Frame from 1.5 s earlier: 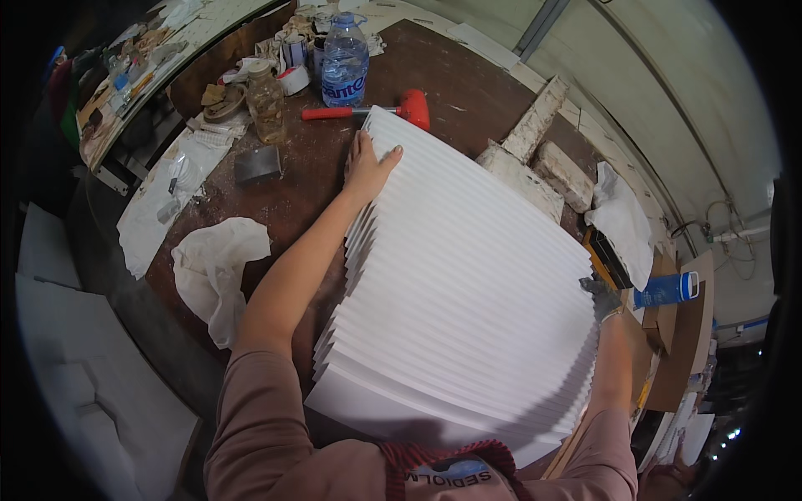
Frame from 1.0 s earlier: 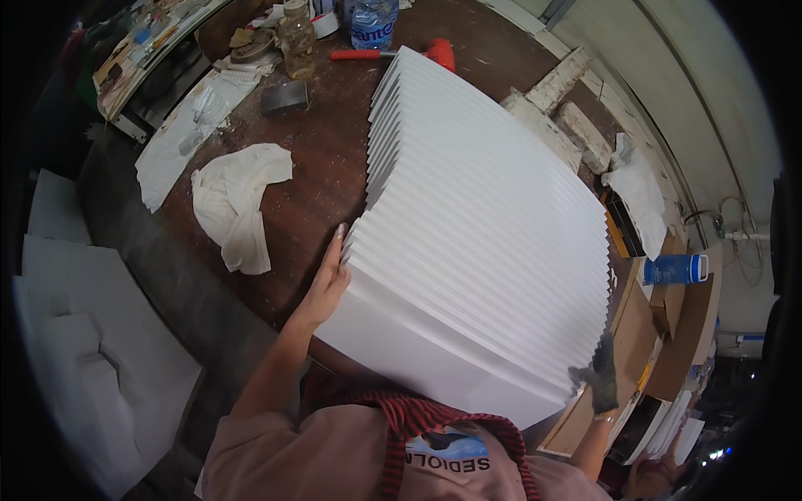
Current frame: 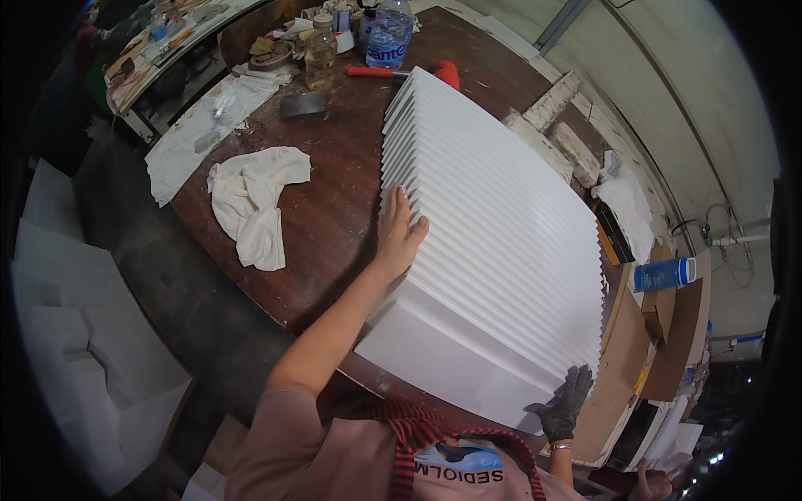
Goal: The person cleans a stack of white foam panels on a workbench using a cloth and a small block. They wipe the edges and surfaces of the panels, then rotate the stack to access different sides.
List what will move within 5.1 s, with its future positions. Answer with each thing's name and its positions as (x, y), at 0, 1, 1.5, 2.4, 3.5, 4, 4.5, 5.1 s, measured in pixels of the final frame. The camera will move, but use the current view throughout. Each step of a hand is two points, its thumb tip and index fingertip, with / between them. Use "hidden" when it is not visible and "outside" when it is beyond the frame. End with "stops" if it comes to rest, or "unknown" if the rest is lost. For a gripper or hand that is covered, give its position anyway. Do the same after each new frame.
left hand: (421, 210)/(395, 182) (416, 295)/(382, 253) (417, 239)/(395, 206) (405, 120)/(388, 108) (392, 120)/(378, 108) (392, 130)/(376, 111) (433, 190)/(410, 158) (420, 244)/(398, 205)
right hand: (524, 413)/(573, 367) (527, 404)/(569, 368) (505, 368)/(544, 338) (605, 256)/(612, 246) (587, 257)/(593, 240) (589, 255)/(597, 239) (506, 374)/(549, 339) (512, 366)/(540, 344)

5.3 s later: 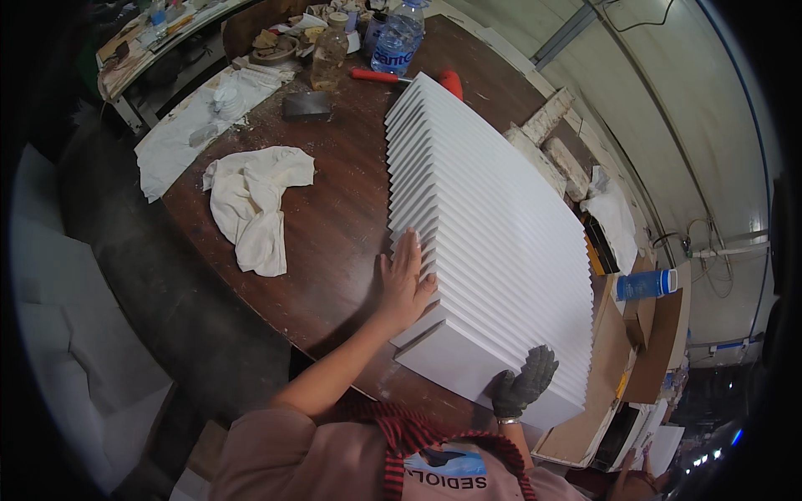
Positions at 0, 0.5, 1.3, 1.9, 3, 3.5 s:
stack of white panels: (489, 248) (492, 247) (477, 264) stops
small gray metal scraper block: (202, 134) (212, 137) (230, 142) (388, 325) (406, 275) (214, 149)
left hand: (438, 282)/(415, 239) (429, 296)/(414, 248) (220, 164)/(220, 150) (391, 331)/(381, 312) (398, 292)/(391, 278) (208, 151)/(204, 132)
right hand: (510, 369)/(534, 348) (519, 345)/(534, 332) (516, 343)/(527, 328) (511, 342)/(526, 326) stops

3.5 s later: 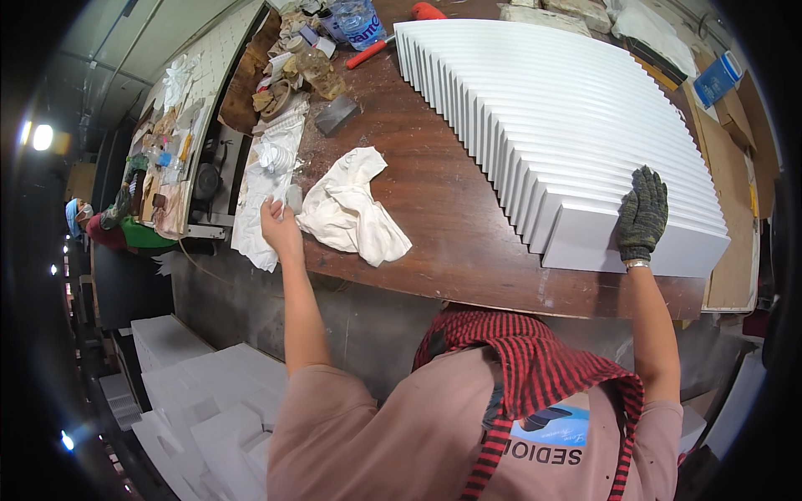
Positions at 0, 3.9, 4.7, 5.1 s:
left hand: (288, 204)/(275, 194) (453, 230)/(441, 221) (476, 221)/(470, 221) (476, 215)/(471, 218)

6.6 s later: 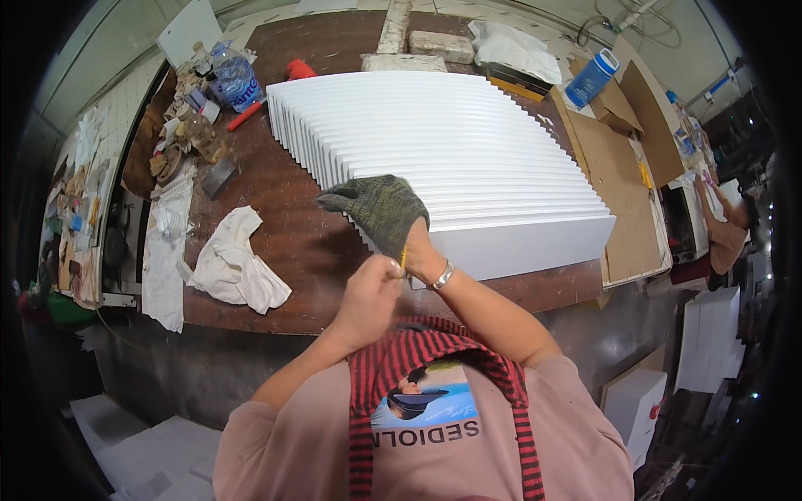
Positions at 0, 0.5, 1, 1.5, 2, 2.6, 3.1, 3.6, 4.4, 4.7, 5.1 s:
small gray metal scraper block: hidden hidden hidden hidden hidden hidden (314, 246) (392, 270) (402, 274) (398, 250) (379, 279)
left hand: (397, 283)/(394, 274) (378, 228)/(386, 216) (412, 237)/(384, 230) (433, 272)/(423, 281) (184, 277)/(187, 279) (185, 269)/(179, 276) (320, 260)/(305, 241) (391, 272)/(391, 260) (403, 275)/(403, 261) (399, 260)/(392, 245) (383, 288)/(373, 271)
right hand: (339, 212)/(341, 196) (382, 252)/(386, 249) (363, 166)/(357, 126) (379, 171)/(370, 142) (476, 194)/(478, 171) (481, 195)/(477, 172) (474, 193)/(479, 171) (469, 197)/(479, 172) (572, 201)/(602, 190) (601, 220)/(611, 221) (590, 223)/(606, 225)

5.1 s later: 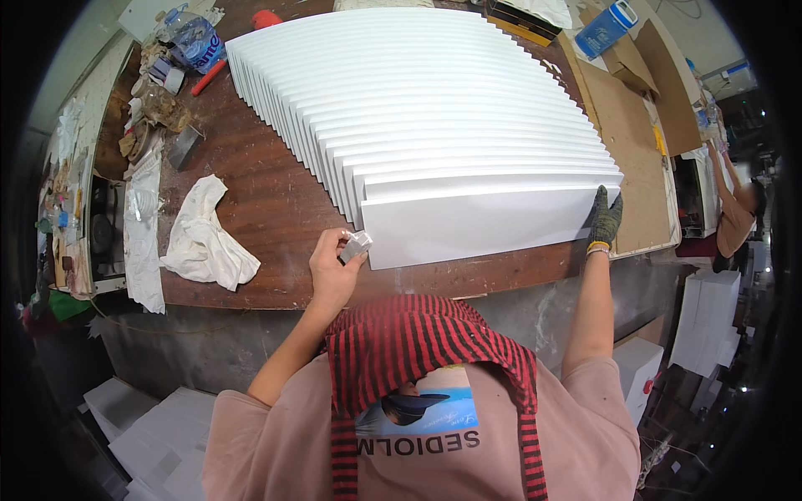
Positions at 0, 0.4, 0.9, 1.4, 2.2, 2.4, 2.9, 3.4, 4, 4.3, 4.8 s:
small gray metal scraper block: (356, 245) (372, 234) (344, 213) (348, 219) (350, 223) (349, 167) (335, 174) (334, 195) (315, 140) (320, 184) (307, 140)
left hand: (361, 254)/(349, 237) (379, 248)/(364, 232) (350, 218)/(333, 208) (364, 214)/(341, 218) (359, 212)/(338, 225) (353, 169)/(333, 183) (341, 169)/(327, 184) (335, 181)/(321, 194) (323, 157)/(308, 147) (324, 185)/(313, 173) (313, 149)/(299, 149)
right hand: (599, 186)/(617, 190) (611, 183)/(613, 185) (517, 174)/(542, 150) (454, 167)/(460, 135) stops

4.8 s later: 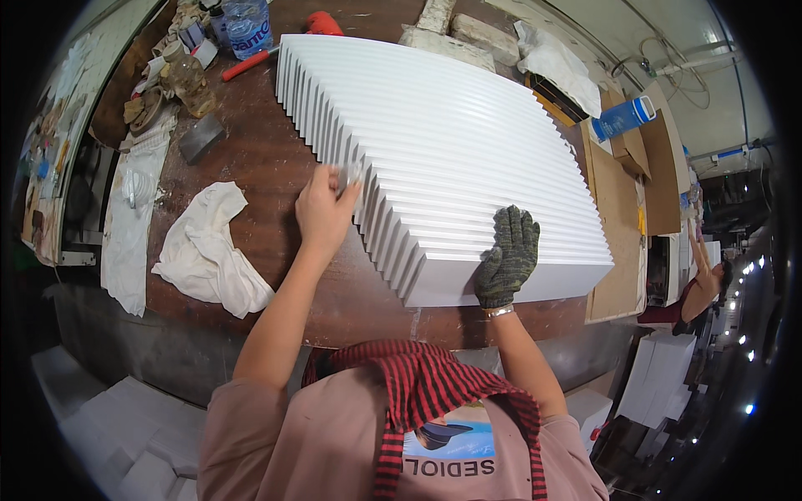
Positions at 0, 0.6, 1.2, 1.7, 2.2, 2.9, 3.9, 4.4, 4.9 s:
small gray metal scraper block: (351, 175) (349, 189) (344, 171) (349, 145) (337, 149) (322, 170) (130, 180) (121, 190) (129, 187)
left hand: (356, 187)/(340, 182) (351, 180)/(335, 188) (347, 183)/(336, 171) (342, 163)/(337, 147) (344, 155)/(325, 159) (324, 179)/(320, 177) (126, 186)/(122, 180) (118, 187)/(116, 186) (126, 192)/(118, 189)

